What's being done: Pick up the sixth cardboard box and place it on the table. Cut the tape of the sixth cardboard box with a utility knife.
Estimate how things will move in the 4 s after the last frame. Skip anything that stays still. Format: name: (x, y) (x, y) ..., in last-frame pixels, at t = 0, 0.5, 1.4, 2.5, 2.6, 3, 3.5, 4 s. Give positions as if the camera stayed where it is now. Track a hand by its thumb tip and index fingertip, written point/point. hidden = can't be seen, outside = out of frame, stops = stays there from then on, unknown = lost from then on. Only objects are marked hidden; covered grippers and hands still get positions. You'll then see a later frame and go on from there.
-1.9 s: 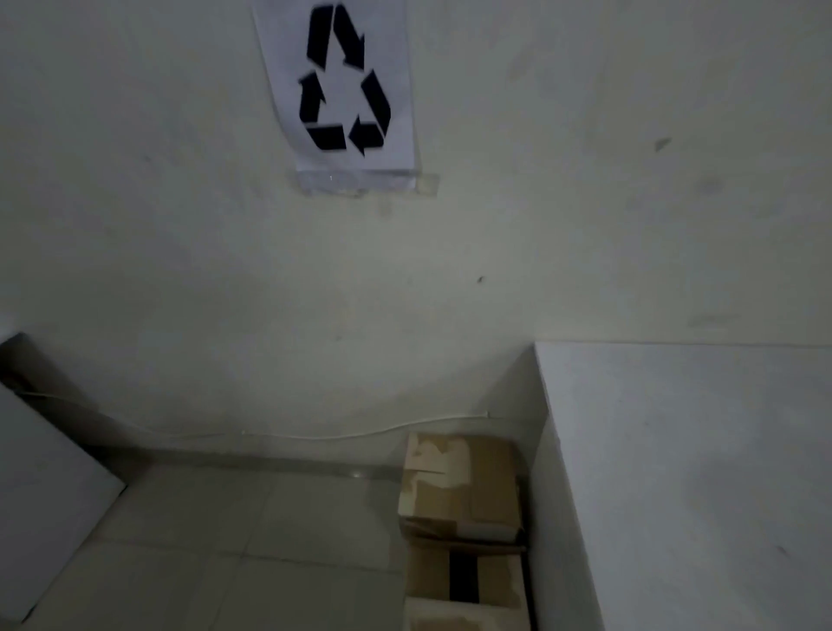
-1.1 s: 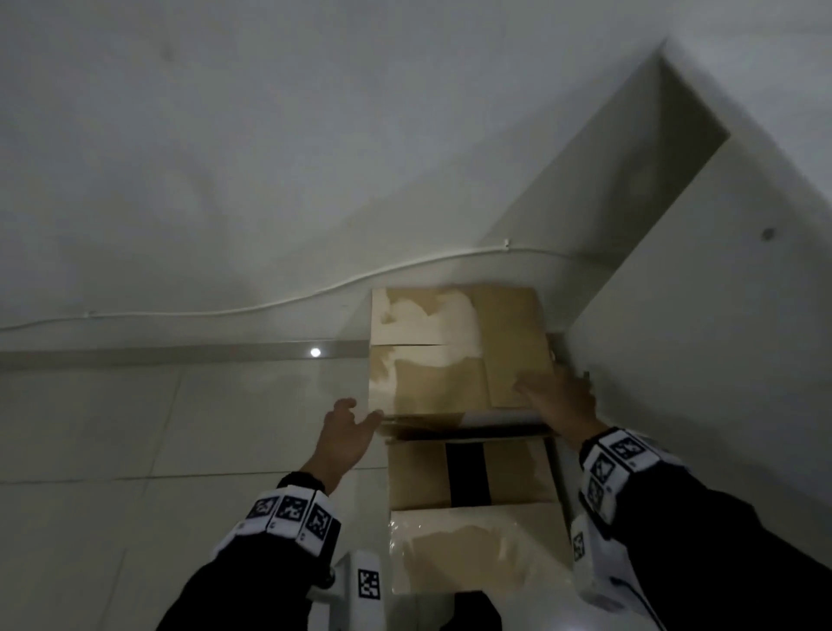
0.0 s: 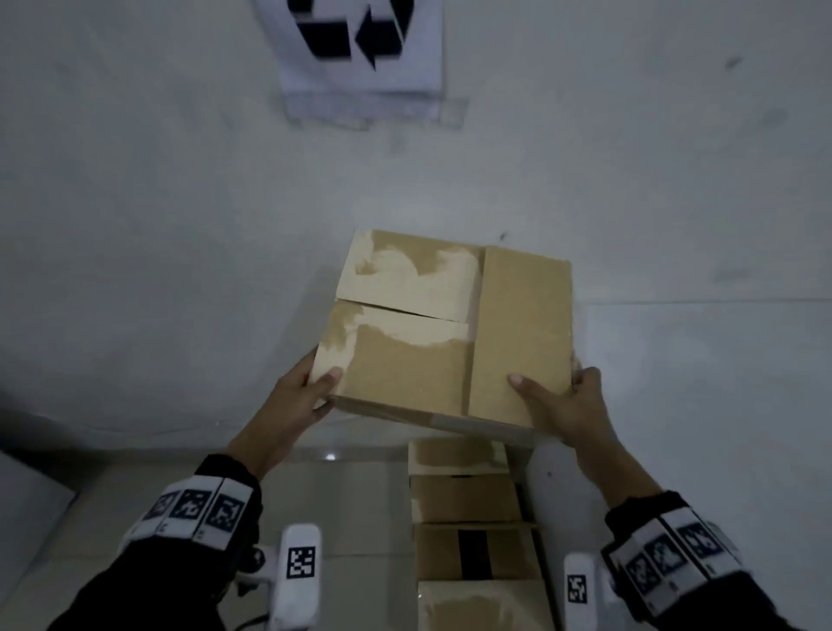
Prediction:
brown cardboard box with torn patches: (451, 333) (649, 272) outside outside outside outside outside outside
left hand: (337, 367)/(341, 342) (480, 322)/(469, 272) outside outside outside outside outside outside
right hand: (516, 373)/(560, 367) (795, 359)/(748, 328) outside outside outside outside outside outside

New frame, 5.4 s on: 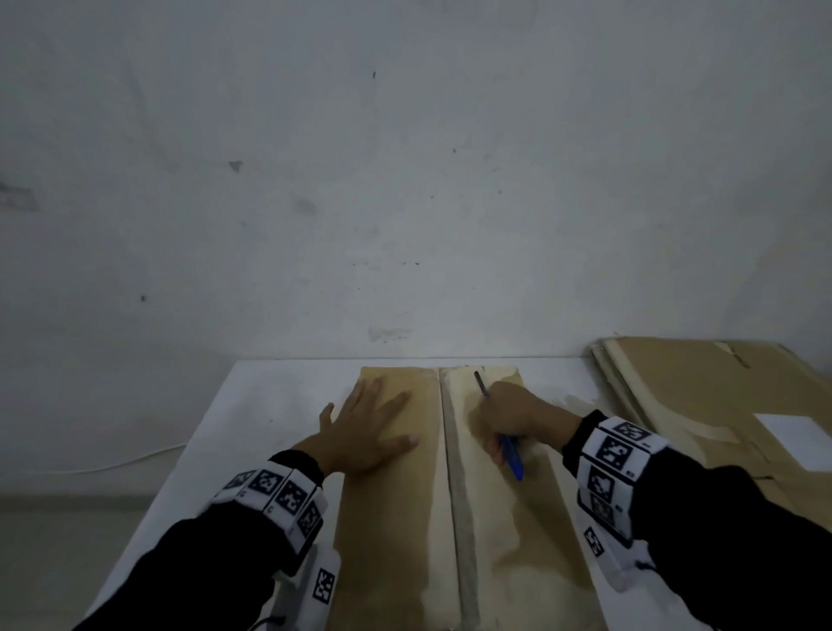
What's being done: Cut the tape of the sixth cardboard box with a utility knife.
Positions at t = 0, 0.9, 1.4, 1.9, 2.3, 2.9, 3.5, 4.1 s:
blue utility knife: (506, 442) (473, 445) (473, 449) (459, 442) stops
left hand: (427, 441)/(409, 392) (448, 446)/(430, 394) (447, 443)/(429, 393) (442, 441)/(429, 390) (444, 440)/(430, 391) (445, 444)/(430, 393) (441, 440)/(429, 392) (439, 438)/(429, 393)
right hand: (486, 431)/(489, 447) (461, 429)/(465, 436) (447, 408)/(446, 418) (439, 427)/(446, 434) (446, 421)/(448, 424) (447, 427)/(456, 435) (443, 424)/(451, 430) (435, 424)/(440, 427)

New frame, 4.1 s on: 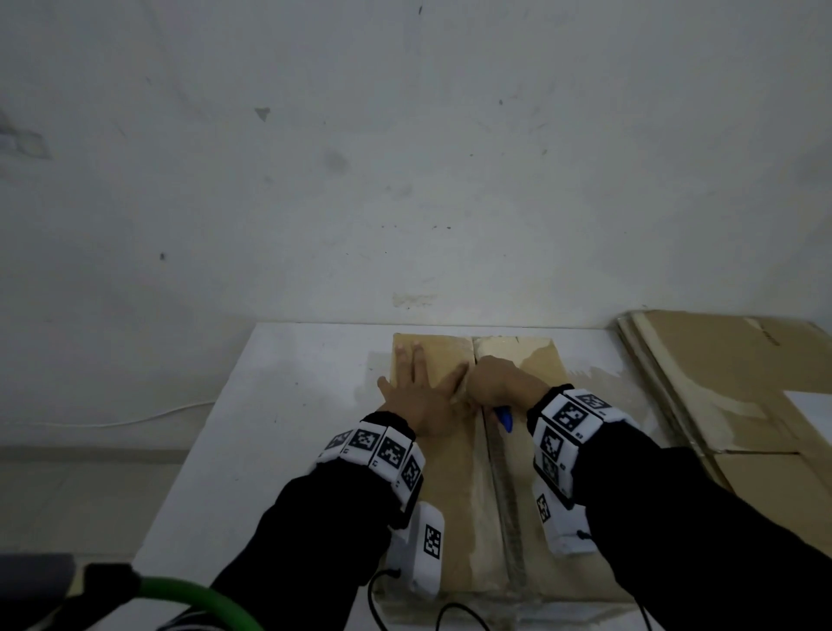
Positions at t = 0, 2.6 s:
brown cardboard box with torn patches: (494, 475) (480, 425)
blue utility knife: (502, 412) (518, 457)
left hand: (476, 406)/(465, 362) (451, 416)/(449, 379)
right hand: (473, 392)/(482, 396) (495, 404)/(493, 421)

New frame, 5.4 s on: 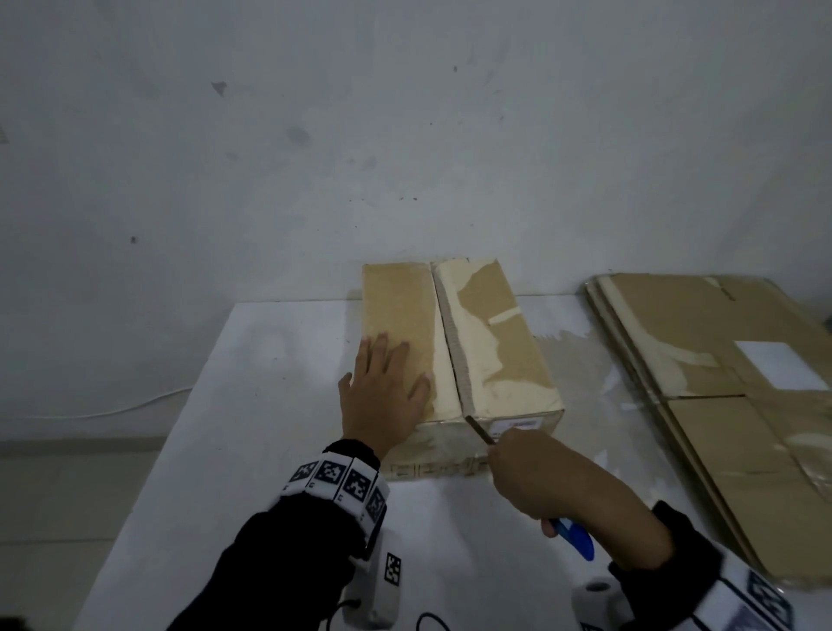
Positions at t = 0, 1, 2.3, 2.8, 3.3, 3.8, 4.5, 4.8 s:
blue utility knife: (553, 514) (518, 468) (540, 437) (540, 415) (537, 414) (523, 538) (492, 518) (492, 519)
left hand: (424, 377)/(405, 351) (413, 417)/(395, 404) (430, 419)/(437, 385) (486, 380)/(465, 404) (478, 382)/(469, 384) (469, 380)/(463, 379) stops
right hand: (504, 459)/(512, 474) (491, 451)/(485, 452) (527, 420)/(529, 433) (531, 406)/(529, 383) (533, 417)/(522, 399) (510, 477)/(497, 490) (482, 444)/(466, 466) (477, 446)/(464, 469)

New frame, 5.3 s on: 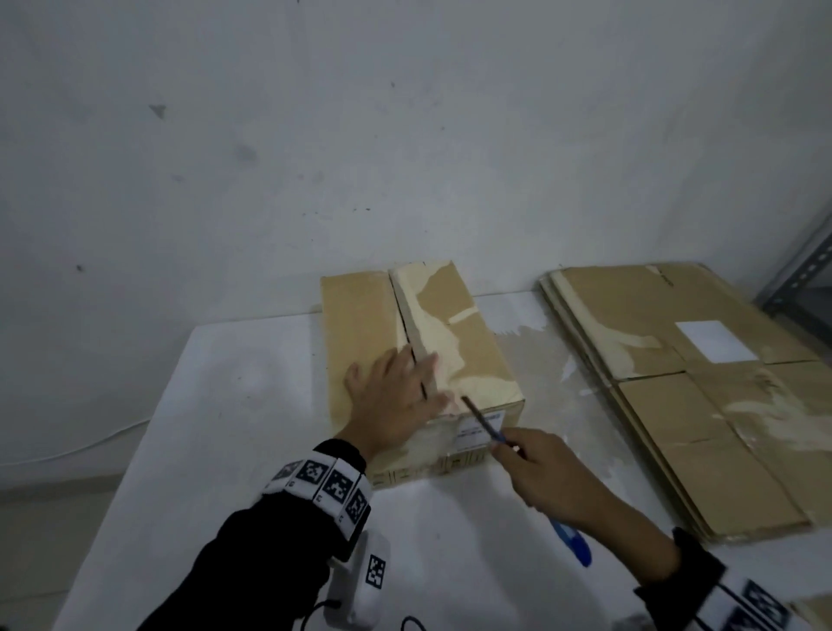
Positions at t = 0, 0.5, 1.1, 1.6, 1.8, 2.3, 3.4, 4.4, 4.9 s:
brown cardboard box with torn patches: (416, 371) (420, 412) (399, 374) (411, 366) (412, 364) (409, 365) (409, 365) (414, 360) (417, 352)
blue utility knife: (526, 481) (499, 391) (498, 385) (507, 408) (487, 441) (462, 450) (458, 424) (540, 467) (527, 488)
left hand: (456, 399)/(432, 349) (323, 448)/(375, 399) (336, 413)/(351, 368) (390, 438)/(385, 350) (396, 429)/(382, 358) (391, 403)/(368, 388) (394, 400)/(383, 383) (445, 376)/(427, 393) (456, 367)/(441, 383)
right hand: (490, 438)/(498, 466) (466, 394)/(488, 391) (465, 396)/(478, 365) (477, 396)/(465, 412) (464, 442)/(479, 462) (447, 443)/(459, 458) (451, 415)/(466, 430) (501, 393)/(502, 430) (498, 435)/(491, 469)

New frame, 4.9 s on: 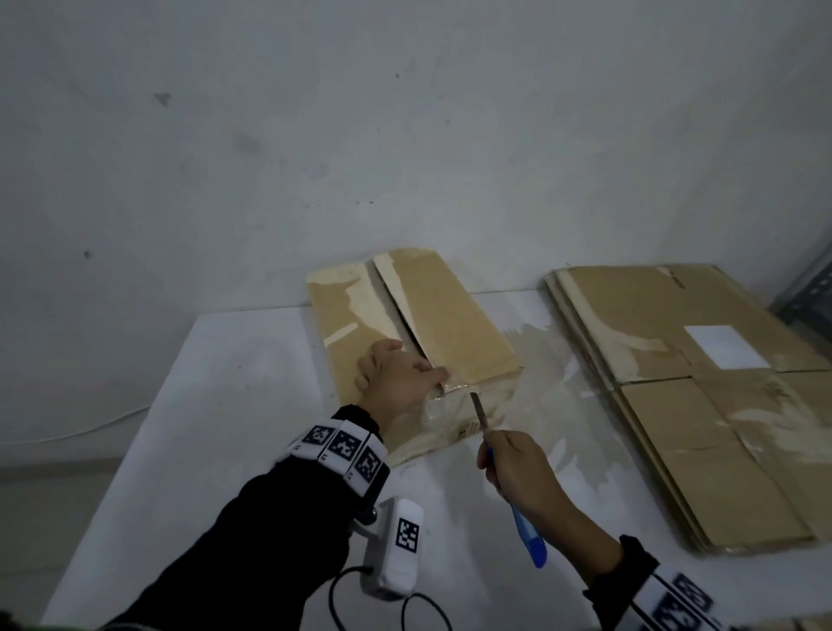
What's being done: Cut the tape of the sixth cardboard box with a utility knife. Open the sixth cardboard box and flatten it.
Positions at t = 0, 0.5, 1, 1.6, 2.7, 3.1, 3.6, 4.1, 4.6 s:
brown cardboard box with torn patches: (412, 349) (414, 348) (415, 348) (417, 351) (438, 369) (443, 369) (446, 372) (434, 367) (431, 366)
blue utility knife: (510, 492) (503, 473) (481, 464) (590, 458) (608, 460) stops
left hand: (451, 365)/(436, 381) (442, 365)/(430, 373) (445, 363)/(431, 372) (484, 390)/(425, 342) (468, 435)/(423, 355) (450, 423)/(411, 368) (282, 385)/(261, 362) (347, 393)/(347, 367) (464, 363)/(426, 326)
right hand: (491, 436)/(481, 470) (482, 425)/(474, 455) (454, 413)/(448, 442) (540, 424)/(552, 456) (473, 424)/(484, 351) (485, 390)/(489, 346) (586, 358)/(589, 361) (548, 372)/(535, 355) (521, 377)/(538, 352)

